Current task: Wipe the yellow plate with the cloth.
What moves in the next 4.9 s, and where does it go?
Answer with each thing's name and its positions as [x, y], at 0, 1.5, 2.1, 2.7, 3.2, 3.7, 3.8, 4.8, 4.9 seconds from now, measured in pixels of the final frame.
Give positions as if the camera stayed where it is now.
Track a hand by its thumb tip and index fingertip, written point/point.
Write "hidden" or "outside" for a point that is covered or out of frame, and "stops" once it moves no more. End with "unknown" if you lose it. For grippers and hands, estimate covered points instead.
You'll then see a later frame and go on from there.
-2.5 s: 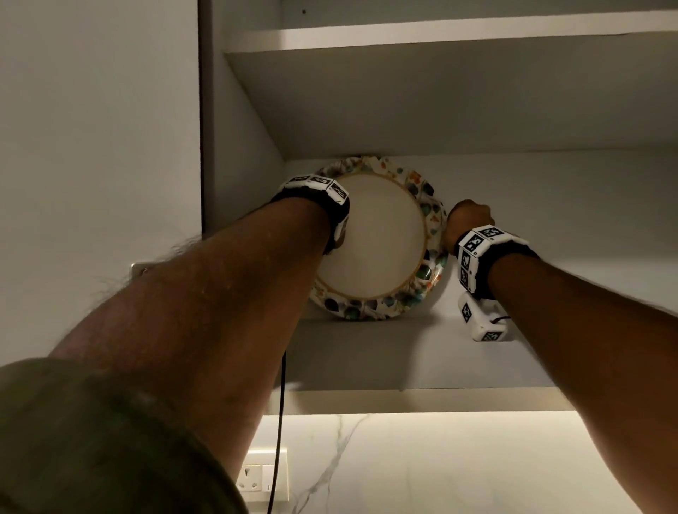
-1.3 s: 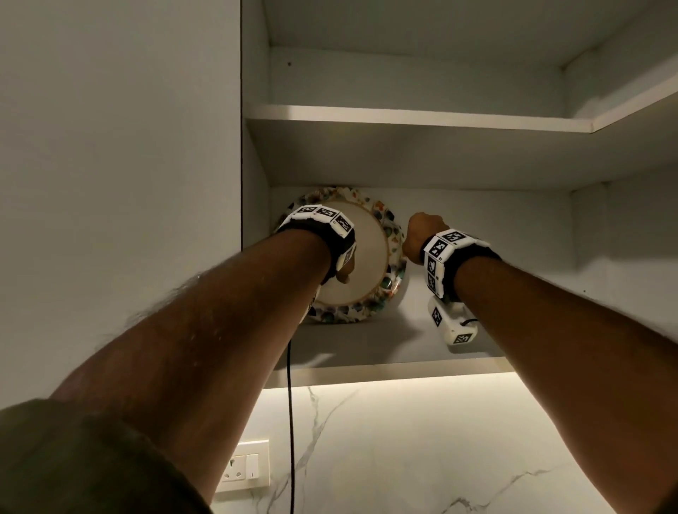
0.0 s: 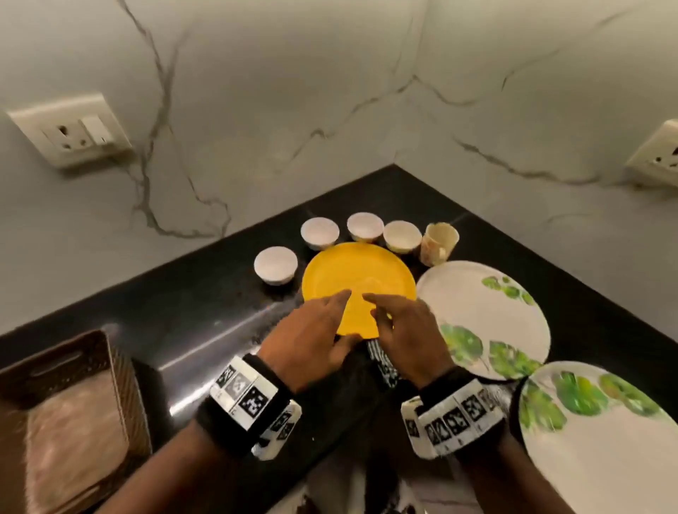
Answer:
yellow plate: [358, 286] [358, 286] [333, 339] [394, 324] [431, 329] [399, 304] [407, 316] [421, 333] [435, 345]
dark checkered cloth: [382, 361] [414, 372] [427, 339] [353, 353] [381, 308] [416, 326] [464, 314] [476, 315] [474, 294]
left hand: [359, 336]/[351, 287] [332, 394]/[328, 384] [275, 347]/[273, 345] [301, 319]/[325, 329] [341, 304]/[376, 321] [301, 297]/[313, 285] [312, 298]/[330, 287] [335, 309]/[340, 336] [355, 316]/[357, 345]
right hand: [374, 312]/[362, 295] [426, 372]/[426, 368] [439, 334]/[436, 314] [372, 380]/[357, 352] [376, 332]/[384, 290] [437, 347]/[423, 322] [479, 329]/[476, 301] [493, 333]/[485, 308] [485, 314]/[483, 287]

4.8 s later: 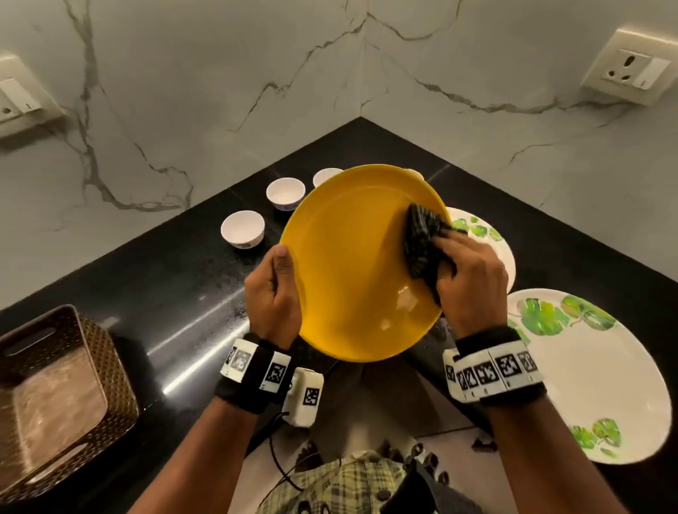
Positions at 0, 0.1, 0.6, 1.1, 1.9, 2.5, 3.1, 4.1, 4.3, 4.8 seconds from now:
yellow plate: [367, 263] [382, 274] [361, 240] [393, 274] [338, 221] [340, 237] [378, 276] [381, 251] [373, 269] [361, 195]
dark checkered cloth: [425, 244] [418, 221] [325, 298] [385, 211] [382, 255] [482, 254] [439, 229] [350, 279] [407, 212] [361, 275]
left hand: [279, 248]/[292, 277] [300, 254]/[309, 283] [263, 250]/[289, 266] [305, 261]/[319, 292] [265, 224]/[287, 216] [257, 241]/[267, 228] [309, 249]/[326, 275] [306, 238]/[329, 246] [303, 249]/[329, 260] [270, 221]/[286, 210]
right hand: [444, 260]/[435, 237] [432, 241]/[430, 215] [345, 324]/[331, 307] [401, 239]/[397, 210] [384, 281]/[383, 262] [475, 258]/[480, 245] [435, 249]/[460, 212] [349, 316]/[338, 278] [405, 244]/[408, 201] [337, 324]/[331, 287]

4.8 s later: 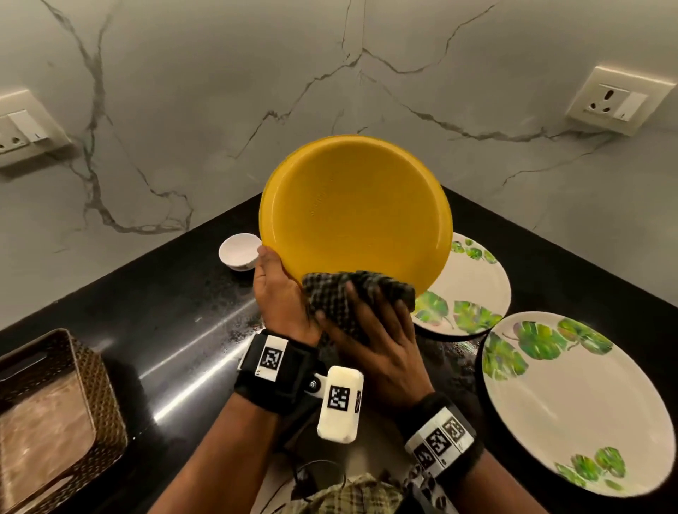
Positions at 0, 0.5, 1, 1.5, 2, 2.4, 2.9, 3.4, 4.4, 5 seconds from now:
yellow plate: [356, 220] [346, 266] [323, 296] [374, 299] [376, 315] [376, 316] [375, 284] [358, 269] [244, 274] [173, 330]
dark checkered cloth: [355, 300] [434, 260] [438, 247] [338, 310] [434, 276] [391, 278] [343, 355] [400, 322] [322, 315] [294, 310]
left hand: [266, 246]/[282, 236] [268, 262]/[255, 254] [245, 282]/[266, 299] [297, 274]/[302, 254] [299, 284]/[310, 260] [303, 287]/[312, 261] [292, 277]/[294, 252] [277, 269]/[281, 246] [151, 303]/[152, 285] [74, 378]/[75, 356]
right hand: [332, 349]/[325, 312] [428, 263]/[438, 234] [443, 267]/[467, 237] [330, 339]/[321, 296] [439, 292]/[438, 255] [390, 290]/[383, 259] [336, 343]/[326, 325] [397, 330]/[407, 308] [336, 304]/[331, 288] [319, 318]/[309, 296]

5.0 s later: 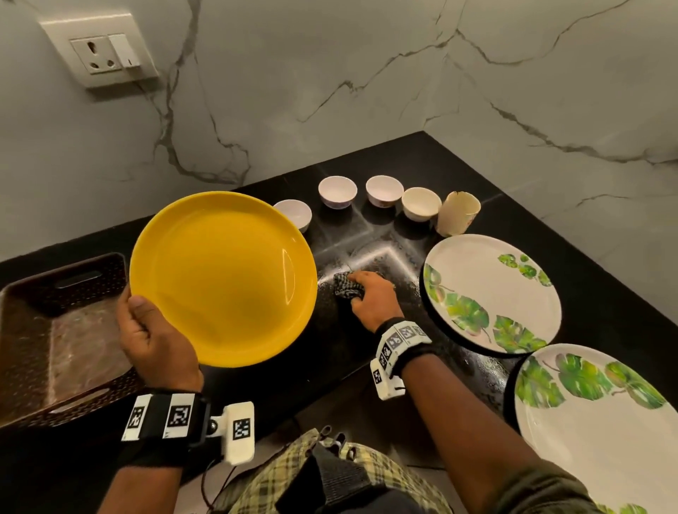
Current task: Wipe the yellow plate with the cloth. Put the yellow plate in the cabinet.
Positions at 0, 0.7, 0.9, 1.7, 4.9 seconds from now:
yellow plate: [224, 279] [348, 209] [411, 104] outside outside
dark checkered cloth: [347, 286] [374, 285] stops
left hand: [132, 302]/[134, 281] [249, 197]/[264, 183] [287, 71]/[296, 53] outside outside
right hand: [357, 300]/[351, 277] [439, 223]/[445, 203] [517, 152]/[529, 127] outside unknown

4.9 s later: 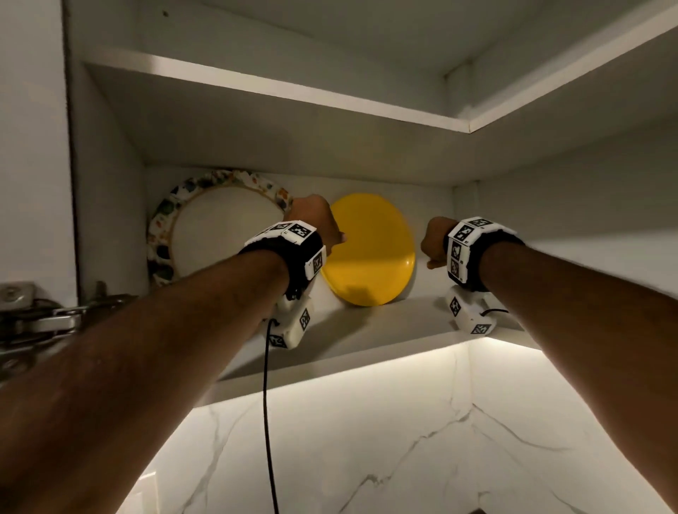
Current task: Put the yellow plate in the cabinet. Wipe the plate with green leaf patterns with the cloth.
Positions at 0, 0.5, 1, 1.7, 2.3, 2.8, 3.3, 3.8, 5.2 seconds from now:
left hand: [350, 238]/[331, 238] [381, 305]/[352, 321] outside unknown

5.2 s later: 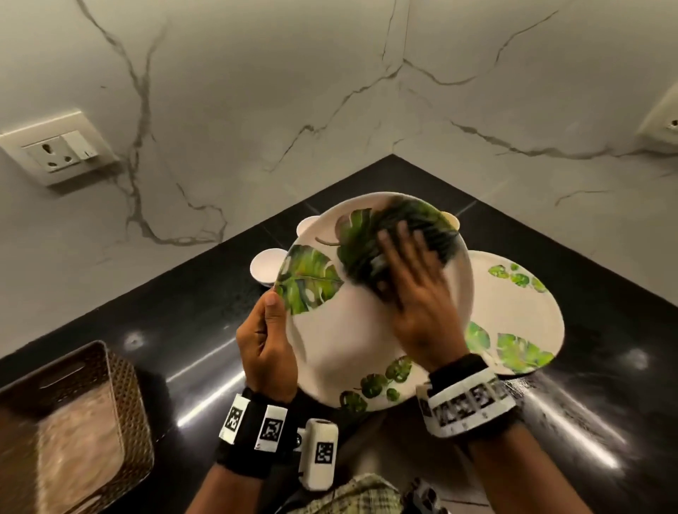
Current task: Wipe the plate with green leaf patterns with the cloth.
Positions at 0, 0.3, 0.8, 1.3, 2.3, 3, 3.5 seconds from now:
dark checkered cloth: [397, 244] [351, 286] [405, 286] [467, 284] [387, 292] [406, 241] [445, 310]
white plate with green leaves: [373, 302] [402, 268] [406, 258] [389, 250] [446, 276] [457, 291] [384, 255]
left hand: [270, 295]/[299, 299] [294, 270]/[315, 267] [299, 259]/[327, 261] [275, 248]/[305, 249] [334, 244]/[359, 252] [354, 246]/[381, 244] [277, 239]/[306, 249]
right hand: [383, 283]/[390, 238] [332, 339]/[324, 296] [386, 330]/[391, 282] [462, 319]/[456, 287] [383, 334]/[358, 309] [398, 292]/[390, 241] [457, 345]/[433, 319]

